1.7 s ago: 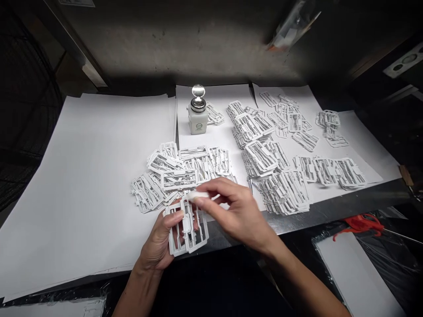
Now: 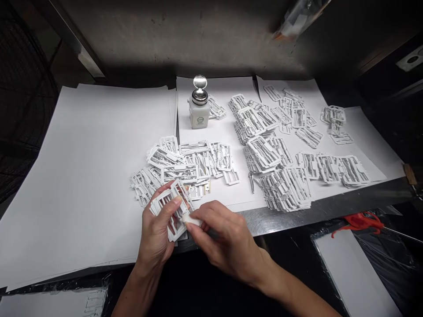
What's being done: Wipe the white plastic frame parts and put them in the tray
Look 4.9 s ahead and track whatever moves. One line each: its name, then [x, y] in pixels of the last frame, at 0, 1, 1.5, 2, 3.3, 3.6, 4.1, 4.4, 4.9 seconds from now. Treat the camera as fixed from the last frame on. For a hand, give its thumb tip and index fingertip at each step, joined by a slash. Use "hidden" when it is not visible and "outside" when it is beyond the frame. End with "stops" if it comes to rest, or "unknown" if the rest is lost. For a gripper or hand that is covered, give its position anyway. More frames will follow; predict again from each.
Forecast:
white wiping wad: [192, 220] [204, 212] [192, 220] [199, 219] [201, 221] [210, 223] [213, 223] [199, 235] [198, 184]
stack of white plastic frames: [171, 211] [171, 213] [168, 210] [165, 214] [167, 214] [167, 213] [173, 214] [167, 213] [147, 217]
left hand: [179, 198]/[172, 183] [180, 199]/[170, 184] [174, 201]/[164, 184] [171, 204]/[162, 184] [167, 204]/[162, 181] [165, 202]/[164, 181] [168, 191]/[176, 185] [138, 198]/[168, 182] [149, 197]/[152, 186]
right hand: [197, 227]/[191, 221] [200, 214]/[199, 215] [192, 224]/[186, 219] [196, 220]/[192, 223] [195, 221]/[191, 226] [198, 221]/[203, 233] [212, 210]/[207, 210] [189, 215]/[184, 225] [193, 172]/[195, 162]

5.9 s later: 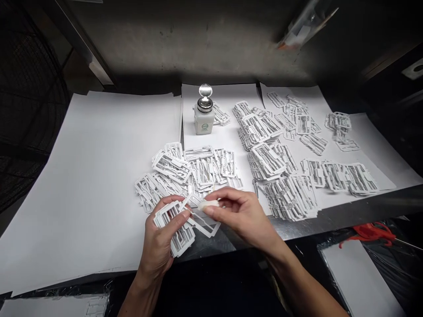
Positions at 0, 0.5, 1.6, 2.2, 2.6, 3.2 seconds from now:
white wiping wad: [209, 205] [206, 203] [225, 217] [217, 210] [199, 202] [212, 229]
stack of white plastic frames: [174, 228] [173, 228] [174, 221] [180, 231] [183, 229] [180, 218]
white plastic frame: [202, 217] [198, 216] [201, 205] [184, 228] [188, 228] [187, 217]
left hand: [190, 212]/[182, 200] [188, 212]/[180, 199] [185, 202]/[177, 193] [172, 205]/[181, 196] [181, 207]/[186, 196] [181, 199]/[180, 190]
right hand: [205, 211]/[204, 201] [206, 204]/[204, 200] [219, 215]/[217, 221] [216, 214]/[214, 206] [198, 203]/[191, 200] [209, 232]/[205, 234]

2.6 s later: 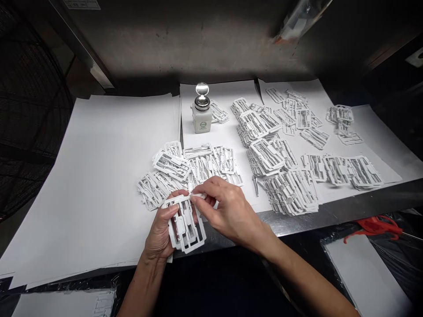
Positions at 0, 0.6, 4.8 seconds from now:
white wiping wad: [198, 197] [211, 224] [157, 303]
stack of white plastic frames: [183, 224] [180, 214] [70, 314]
white plastic frame: [188, 223] [187, 213] hidden
left hand: [180, 203]/[186, 192] [180, 196]/[180, 187] [65, 306]/[59, 311]
right hand: [196, 198]/[189, 195] [208, 226]/[204, 228] [140, 293]/[154, 273]

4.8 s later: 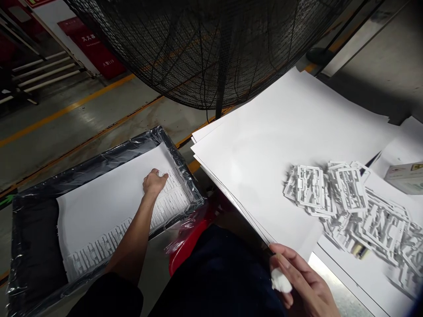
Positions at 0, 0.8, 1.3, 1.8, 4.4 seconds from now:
stack of white plastic frames: [161, 180] [147, 186] [142, 187] [137, 188] [127, 195]
left hand: [164, 175]/[159, 173] [147, 180]/[140, 179] unknown

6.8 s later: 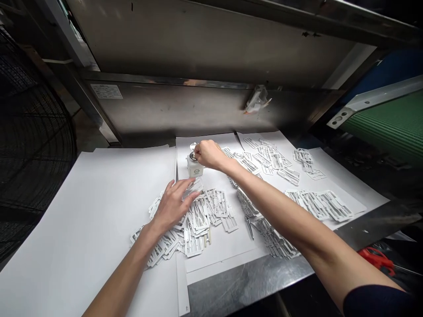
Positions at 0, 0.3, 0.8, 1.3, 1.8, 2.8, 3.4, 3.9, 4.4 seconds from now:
white wiping wad: [194, 154] [194, 153] [196, 152] [209, 229] [200, 259] [221, 251] [219, 229] [238, 236] [223, 247]
white plastic frame: [187, 199] [167, 206] [171, 244] [177, 257] [186, 257] [191, 255] [193, 274] [220, 279] [222, 275]
left hand: [198, 192]/[197, 180] [158, 197]/[167, 183] [162, 233]/[176, 220] [174, 244]/[183, 230] [182, 244]/[188, 229] [182, 242]/[194, 230] [198, 252]/[203, 241] [223, 269]/[227, 254] [222, 260]/[230, 251]
right hand: [199, 154]/[197, 157] [199, 153]/[196, 155] [202, 153]/[199, 154] [209, 229]/[205, 228] [206, 263]/[198, 258] [223, 254]/[219, 251] [218, 231]/[215, 228] [239, 239]/[236, 235] [226, 250]/[220, 245]

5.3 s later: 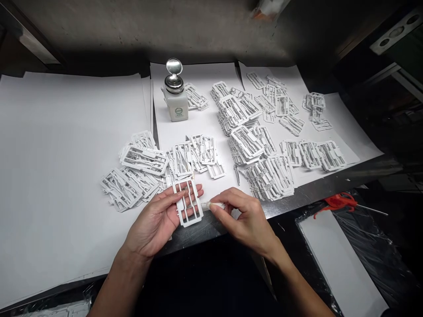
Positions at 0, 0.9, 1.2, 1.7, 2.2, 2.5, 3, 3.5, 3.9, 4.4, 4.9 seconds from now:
white wiping wad: [215, 206] [193, 207] [182, 186] [185, 187] [190, 188] [195, 183] [199, 183] [209, 207] [200, 213] [206, 207] hidden
white plastic frame: [188, 203] [185, 204] [184, 210] [93, 167] [102, 182] [133, 200] [150, 206] [143, 201] [145, 201] [164, 203] [166, 206]
white plastic frame: [145, 159] [145, 159] [145, 159] [145, 159] [145, 169] [173, 199] [185, 207] [177, 194] [178, 194] [187, 191] [174, 198]
left hand: [187, 193]/[193, 184] [172, 182]/[190, 177] [174, 188]/[190, 182] [120, 163]/[108, 159] [126, 165]/[118, 157] [158, 190]/[148, 177] [174, 197]/[164, 183] [165, 186]/[154, 175] [167, 185]/[154, 176] [150, 176]/[168, 175] [153, 179]/[168, 172]
right hand: [214, 209]/[210, 207] [196, 210]/[187, 207] [182, 188]/[177, 185] [184, 187]/[181, 186] [189, 188]/[186, 186] [195, 184]/[192, 181] [199, 184]/[194, 181] [210, 210]/[204, 210] [199, 214]/[193, 216] [201, 206]/[199, 209] [187, 218]/[187, 218]

